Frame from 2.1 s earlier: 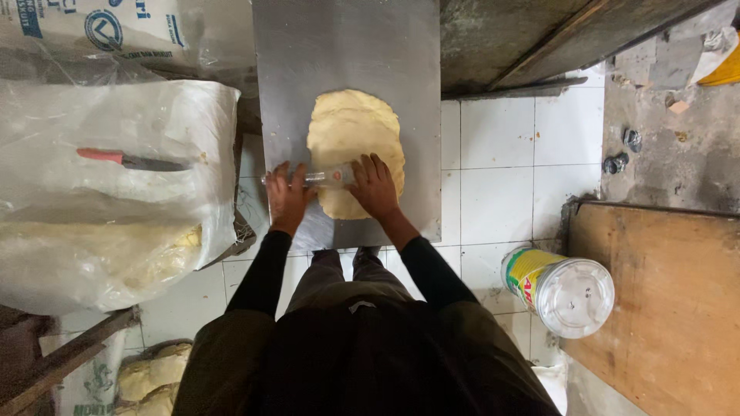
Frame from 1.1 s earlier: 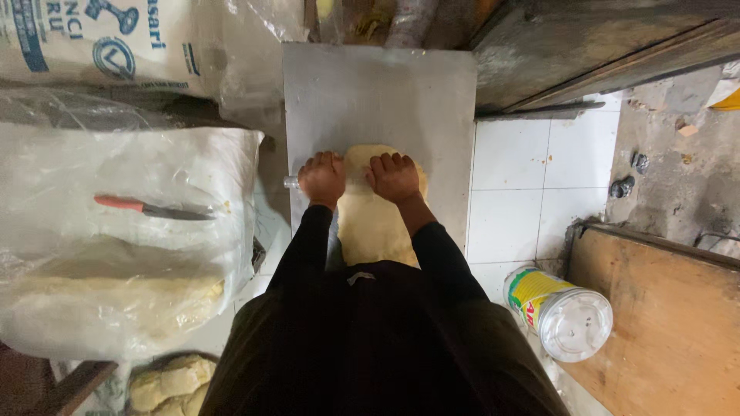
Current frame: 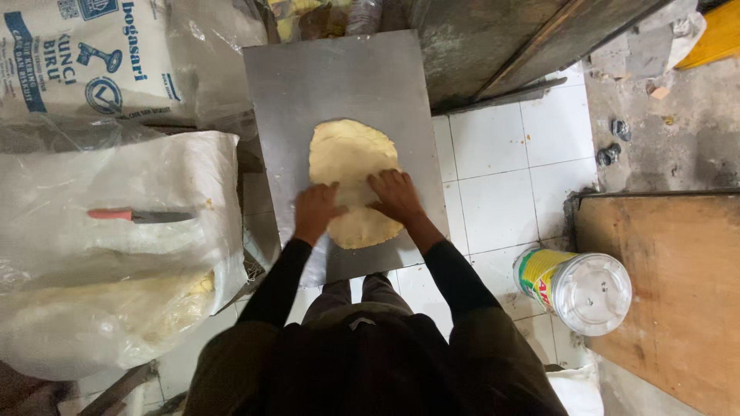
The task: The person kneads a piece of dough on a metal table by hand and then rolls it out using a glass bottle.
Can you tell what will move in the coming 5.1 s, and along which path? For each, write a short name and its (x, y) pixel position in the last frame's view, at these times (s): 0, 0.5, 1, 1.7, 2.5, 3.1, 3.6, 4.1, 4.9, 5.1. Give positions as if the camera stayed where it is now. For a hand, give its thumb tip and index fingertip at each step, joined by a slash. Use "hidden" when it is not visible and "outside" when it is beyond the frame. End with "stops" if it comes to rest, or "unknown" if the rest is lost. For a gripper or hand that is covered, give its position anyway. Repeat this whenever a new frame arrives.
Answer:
clear glass bottle: (353, 198) (363, 197) (362, 178) (360, 149) (358, 188) (358, 155) (357, 127) (359, 142) (333, 184) (332, 175)
left hand: (347, 210)/(333, 184) (355, 200)/(343, 184) (345, 172)/(342, 172) (339, 122)/(335, 136) (355, 197)/(343, 176) (343, 141)/(337, 147) (336, 94)/(331, 106) (356, 148)/(339, 126) (327, 187)/(312, 177) (314, 168)/(311, 166)
right hand: (370, 208)/(371, 179) (383, 186)/(389, 173) (380, 169)/(388, 161) (377, 127)/(389, 128) (383, 188)/(391, 170) (383, 136)/(387, 137) (379, 85)/(386, 90) (375, 127)/(390, 119) (352, 171)/(357, 159) (346, 162)/(353, 150)

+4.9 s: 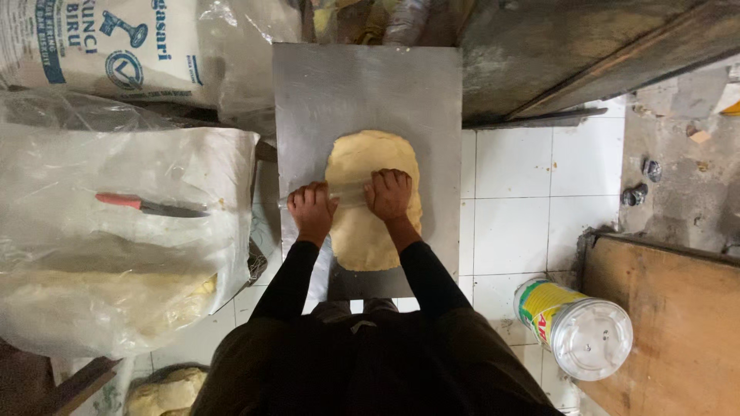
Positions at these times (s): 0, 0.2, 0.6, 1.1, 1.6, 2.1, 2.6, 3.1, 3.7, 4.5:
clear glass bottle: (345, 195) (345, 186) (343, 155) (338, 130) (347, 175) (378, 198) (379, 163) (380, 152) (382, 142) (361, 207)
left hand: (338, 196)/(324, 184) (328, 175)/(324, 172) (322, 135)/(320, 141) (311, 86)/(308, 102) (347, 192)/(328, 163) (377, 203)/(364, 181) (370, 149)/(362, 154) (366, 125)/(360, 135) (365, 111)/(357, 119) (351, 212)/(341, 195)
right hand: (366, 185)/(374, 173) (361, 175)/(371, 163) (367, 135)/(376, 136) (360, 86)/(372, 88) (361, 187)/(375, 155) (402, 200)/(415, 185) (402, 153)/(412, 153) (396, 142)/(409, 135) (399, 135)/(416, 120) (375, 216)/(390, 192)

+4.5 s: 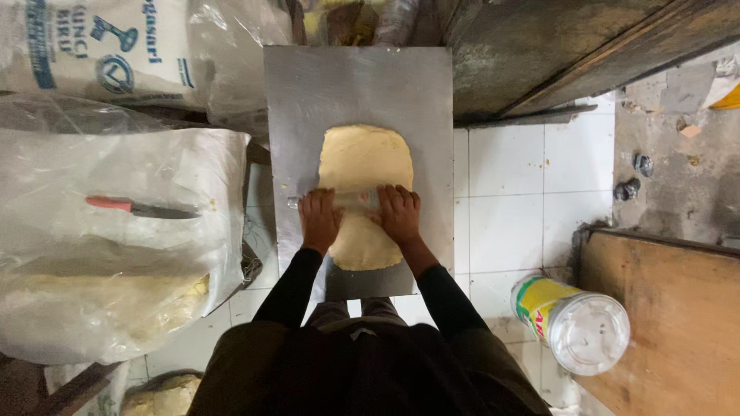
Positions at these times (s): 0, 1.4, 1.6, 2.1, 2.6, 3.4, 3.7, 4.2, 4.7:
clear glass bottle: (351, 201) (342, 122) (343, 125) (345, 179) (329, 170) (321, 123) (325, 135) (368, 213) (375, 191)
left hand: (341, 207)/(331, 189) (312, 80)/(309, 95) (315, 85)/(310, 99) (341, 191)/(320, 171) (316, 165)/(308, 155) (292, 90)/(289, 100) (309, 122)/(298, 123) (369, 223)/(349, 200) (365, 182)/(360, 175)
right hand: (366, 209)/(380, 185) (366, 90)/(378, 92) (358, 103)/(377, 90) (367, 195)/(371, 160) (342, 166)/(354, 147) (328, 98)/(346, 93) (330, 142)/(348, 111) (380, 228)/(395, 197) (392, 182)/(401, 172)

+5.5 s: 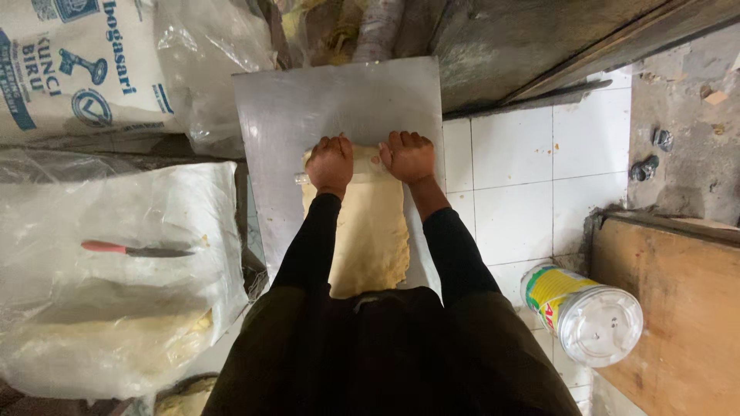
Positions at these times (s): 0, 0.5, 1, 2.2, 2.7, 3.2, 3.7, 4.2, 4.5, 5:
clear glass bottle: (364, 172) (361, 165) (343, 214) (343, 131) (341, 169) (337, 218) (318, 176) (310, 145) (317, 167) (371, 257)
left hand: (341, 133)/(339, 146) (339, 132)/(333, 140) (341, 226)/(327, 200) (313, 92)/(310, 106) (322, 156)/(315, 152) (327, 224)/(311, 210) (290, 163)/(290, 165) (269, 110)/(270, 124) (302, 170)/(284, 161) (362, 267)/(352, 238)
right hand: (382, 142)/(394, 141) (375, 149)/(391, 135) (360, 222)/(366, 190) (358, 90)/(373, 94) (351, 156)/(370, 141) (354, 226)/(365, 199) (330, 155)/(343, 149) (324, 103)/(337, 104) (330, 171)/(345, 146) (391, 266)/(400, 241)

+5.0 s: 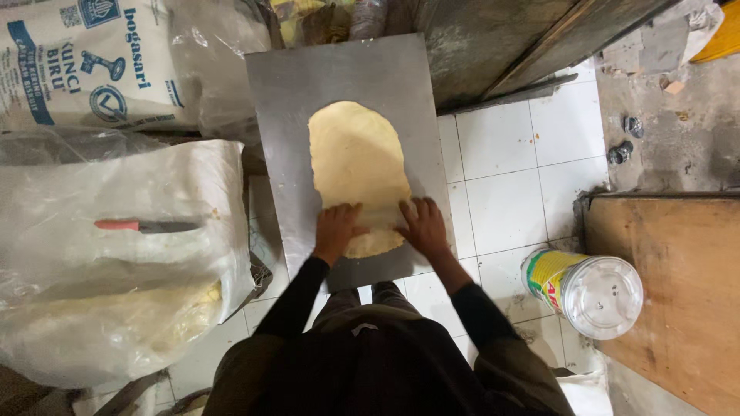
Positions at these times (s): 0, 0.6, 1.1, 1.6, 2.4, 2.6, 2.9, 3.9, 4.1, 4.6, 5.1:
clear glass bottle: (375, 218) (376, 192) (366, 164) (368, 152) (356, 185) (359, 168) (359, 143) (358, 136) (359, 158) (350, 236) (346, 220)
left hand: (367, 229)/(356, 202) (356, 192)/(353, 189) (342, 142)/(339, 152) (343, 127)/(341, 144) (350, 195)/(342, 174) (351, 171)/(348, 156) (347, 130)/(342, 133) (341, 124)/(336, 123) (345, 152)/(338, 148) (346, 244)/(324, 222) (332, 217)/(330, 214)
right hand: (394, 227)/(401, 198) (397, 181)/(402, 170) (388, 144)/(394, 147) (383, 124)/(392, 129) (380, 188)/(394, 166) (385, 159)/(392, 147) (384, 125)/(388, 127) (373, 116)/(390, 102) (370, 153)/(393, 134) (366, 244)/(373, 216) (356, 228)/(361, 203)

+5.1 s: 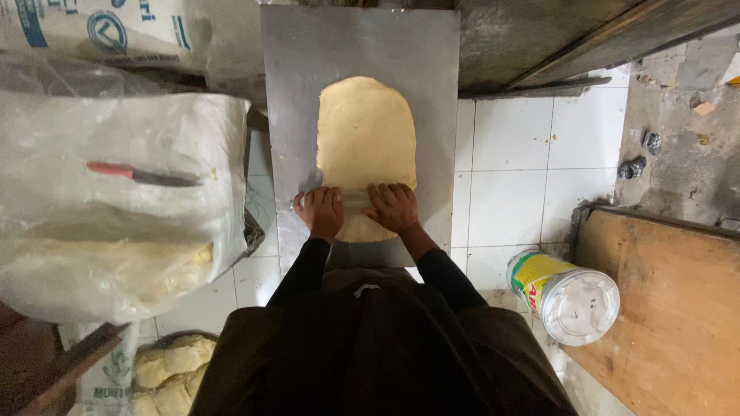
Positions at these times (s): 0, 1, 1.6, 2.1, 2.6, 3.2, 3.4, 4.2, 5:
clear glass bottle: (350, 200) (349, 139) (356, 198) (350, 228) (339, 193) (332, 153) (334, 154) (380, 209) (384, 183)
left hand: (336, 195)/(335, 191) (324, 97)/(320, 109) (349, 195)/(337, 187) (334, 235)/(327, 220) (312, 185)/(310, 185) (296, 125)/(296, 137) (302, 128)/(297, 139) (374, 215)/(363, 196) (370, 162)/(363, 170)
right hand: (359, 210)/(368, 185) (354, 136)/(370, 104) (368, 213)/(381, 181) (366, 233)/(373, 207) (352, 181)/(357, 168) (345, 112)/(358, 116) (343, 126)/(360, 117) (392, 217)/(408, 197) (398, 172)/(409, 161)

